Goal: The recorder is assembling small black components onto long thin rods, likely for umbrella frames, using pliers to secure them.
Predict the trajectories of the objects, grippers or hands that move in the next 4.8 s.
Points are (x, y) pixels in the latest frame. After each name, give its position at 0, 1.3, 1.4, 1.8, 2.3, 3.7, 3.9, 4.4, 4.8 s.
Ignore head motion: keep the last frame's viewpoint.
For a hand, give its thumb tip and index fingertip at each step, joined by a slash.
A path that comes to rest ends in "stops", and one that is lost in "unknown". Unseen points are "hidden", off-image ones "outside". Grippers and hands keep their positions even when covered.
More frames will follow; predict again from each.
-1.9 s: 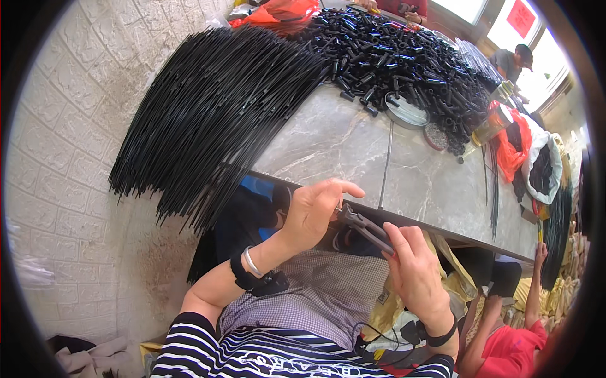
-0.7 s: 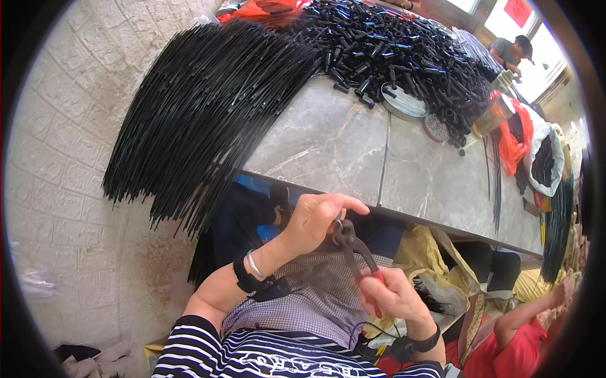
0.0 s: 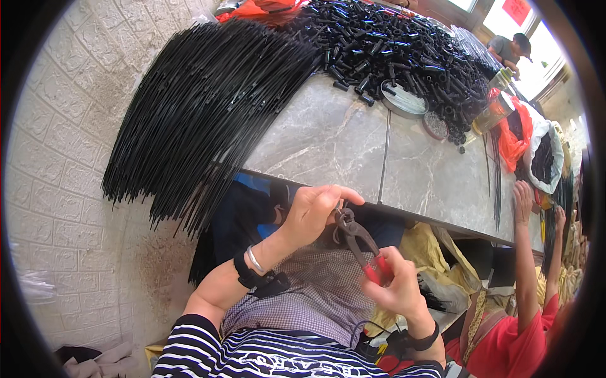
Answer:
red-handled pliers: (366, 251) (355, 252) (356, 252) (359, 247) (388, 206) (422, 178) stops
folded umbrella frame with black hub: (336, 214) (333, 209) (333, 209) (334, 208) (312, 172) (339, 204) (335, 206) (332, 218) (316, 215)
tiny metal fastener: hidden hidden hidden hidden hidden (441, 127) (450, 125) (435, 168) (376, 200)
left hand: (333, 187)/(356, 203) (334, 186)/(351, 212) (334, 186)/(351, 212) (334, 183)/(353, 209) (301, 163)/(322, 155) (338, 203)/(349, 205) (334, 208)/(348, 206) (332, 222)/(345, 215) (319, 217)/(335, 200)
right hand: (360, 283)/(371, 265) (360, 282)/(357, 254) (361, 283)/(357, 254) (360, 276)/(361, 258) (390, 236)/(395, 212) (441, 129)/(440, 126) (456, 127)/(450, 124) (443, 172)/(435, 169) (384, 202)/(379, 198)

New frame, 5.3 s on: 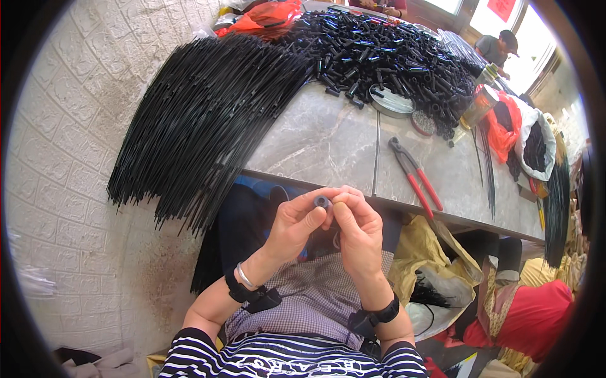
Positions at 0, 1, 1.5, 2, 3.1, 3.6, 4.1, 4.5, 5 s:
red-handled pliers: (415, 175) (415, 175) (416, 171) (337, 249) (347, 249) (345, 253) (440, 177) (436, 184) (436, 184)
folded umbrella frame with black hub: (321, 205) (323, 208) (305, 201) (300, 205) (298, 203) (311, 213) (286, 190) (232, 198) (110, 301)
left hand: (322, 212)/(335, 190) (324, 215)/(337, 194) (291, 177)/(324, 188) (295, 176)/(325, 189) (295, 182)/(324, 184) (304, 190)/(325, 206) (298, 193)/(305, 171) (110, 200)/(134, 128) unknown
right hand: (337, 206)/(331, 201) (336, 208)/(338, 200) (415, 184)/(426, 168) (356, 267)/(337, 252) (363, 260)/(347, 259) (350, 273)/(343, 273) (441, 194)/(451, 174) (380, 207)/(387, 175) (381, 230)/(376, 224)

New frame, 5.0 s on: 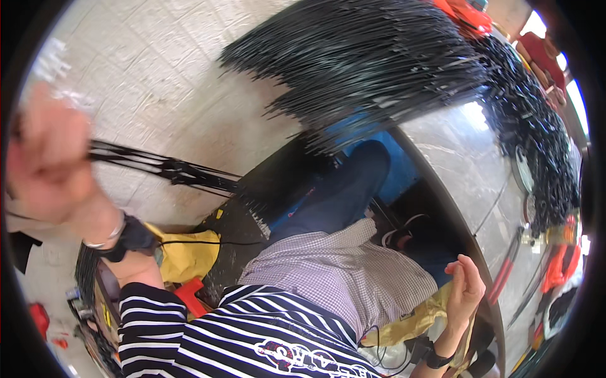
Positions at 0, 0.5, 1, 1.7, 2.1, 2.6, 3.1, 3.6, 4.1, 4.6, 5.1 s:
folded umbrella frame with black hub: (161, 166) (253, 150) hidden hidden hidden hidden hidden hidden hidden hidden hidden
bunch of thin black umbrella ribs: hidden hidden hidden hidden hidden (442, 131) (441, 139) (434, 141) (424, 136) (434, 131) (457, 141)
right hand: (456, 266)/(456, 259) (433, 260)/(430, 252) (414, 260)/(413, 252) (396, 234)/(396, 223) (422, 198)/(413, 192) (400, 156)/(391, 158) (407, 163)/(398, 164) (407, 157)/(396, 158) (398, 139)/(384, 134) (401, 143)/(395, 141) (433, 142)/(425, 139)

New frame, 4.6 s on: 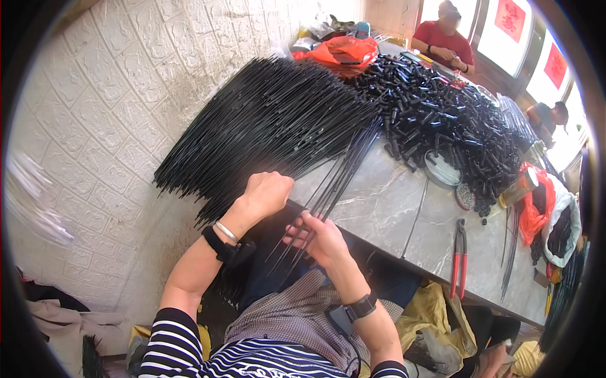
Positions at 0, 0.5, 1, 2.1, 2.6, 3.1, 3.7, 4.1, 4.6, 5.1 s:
bunch of thin black umbrella ribs: (331, 191) (348, 193) (456, 158) (507, 209) (517, 216) (523, 221) (453, 194) (402, 211) (408, 215) (415, 211)
small black plastic runner: hidden hidden (389, 155) hidden (401, 146) (475, 105) hidden hidden hidden hidden
left hand: (286, 190)/(287, 189) (341, 166)/(350, 136) (344, 149)/(349, 123) (394, 170)/(383, 143) (378, 154)/(371, 145) (445, 127)/(445, 101) (425, 180)/(409, 86) (410, 217)/(420, 145) (423, 216)/(437, 207) (398, 259)/(441, 205)
right hand: (306, 213)/(301, 214) (323, 206)/(319, 205) (462, 161)/(446, 151) (499, 236)/(490, 225) (501, 253)/(495, 240) (505, 261)/(501, 247) (435, 258)/(418, 249) (382, 292)/(366, 291) (394, 296)/(384, 280) (405, 296)/(392, 289)

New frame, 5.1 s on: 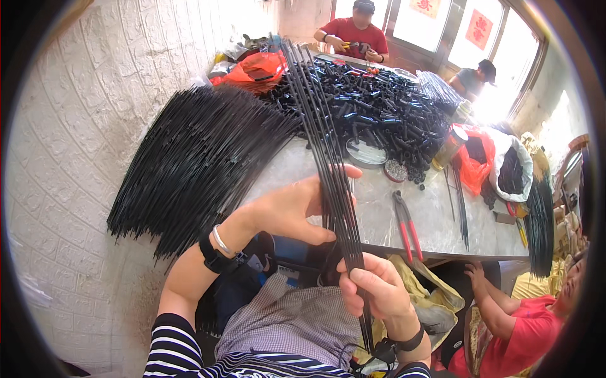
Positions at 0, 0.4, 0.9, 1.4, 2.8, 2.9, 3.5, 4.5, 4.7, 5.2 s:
bunch of thin black umbrella ribs: (336, 194) (342, 202) (345, 212) (348, 191) (303, 230) (305, 231) (317, 242) (322, 243) (319, 242) (316, 245)
left hand: (334, 240)/(361, 181) (343, 213)/(346, 187) (350, 249)/(371, 209) (359, 188)/(363, 182) (311, 260)/(324, 242) (313, 260)/(321, 246) (321, 259)/(323, 248) unknown
right hand: (355, 271)/(340, 268) (352, 280)/(336, 267) (358, 286)/(339, 274) (333, 272)/(325, 273) (295, 260)/(290, 255) (295, 259)/(290, 254) (335, 196)/(338, 196) (322, 191)/(331, 190) (325, 189)/(333, 184) (328, 186)/(337, 172)

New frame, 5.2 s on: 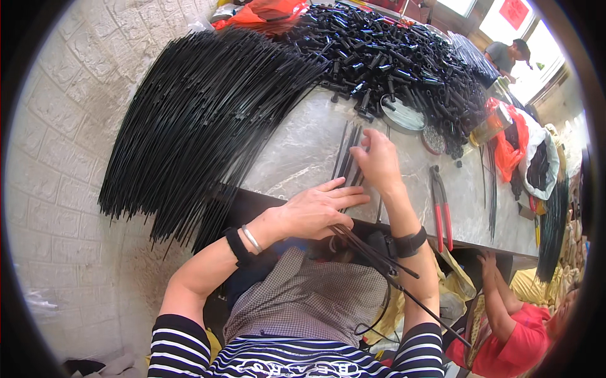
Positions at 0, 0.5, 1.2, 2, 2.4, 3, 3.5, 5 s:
bunch of thin black umbrella ribs: (339, 219) (339, 217) (341, 217) (339, 216) (335, 196) (330, 213) (333, 206) (326, 220)
left hand: (338, 232)/(347, 226) (343, 233)/(348, 224) (344, 232)/(346, 225) (342, 234)/(343, 225) (337, 235)/(351, 226) (323, 228)/(358, 230) (324, 226)/(360, 231) (324, 230)/(352, 231)
right hand: (357, 149)/(367, 132) (352, 146)/(366, 131) (360, 140)/(363, 143) (374, 171)/(377, 167) (360, 164)/(358, 154) (363, 172)/(353, 152) (346, 181)/(336, 150) (403, 120)/(402, 120)

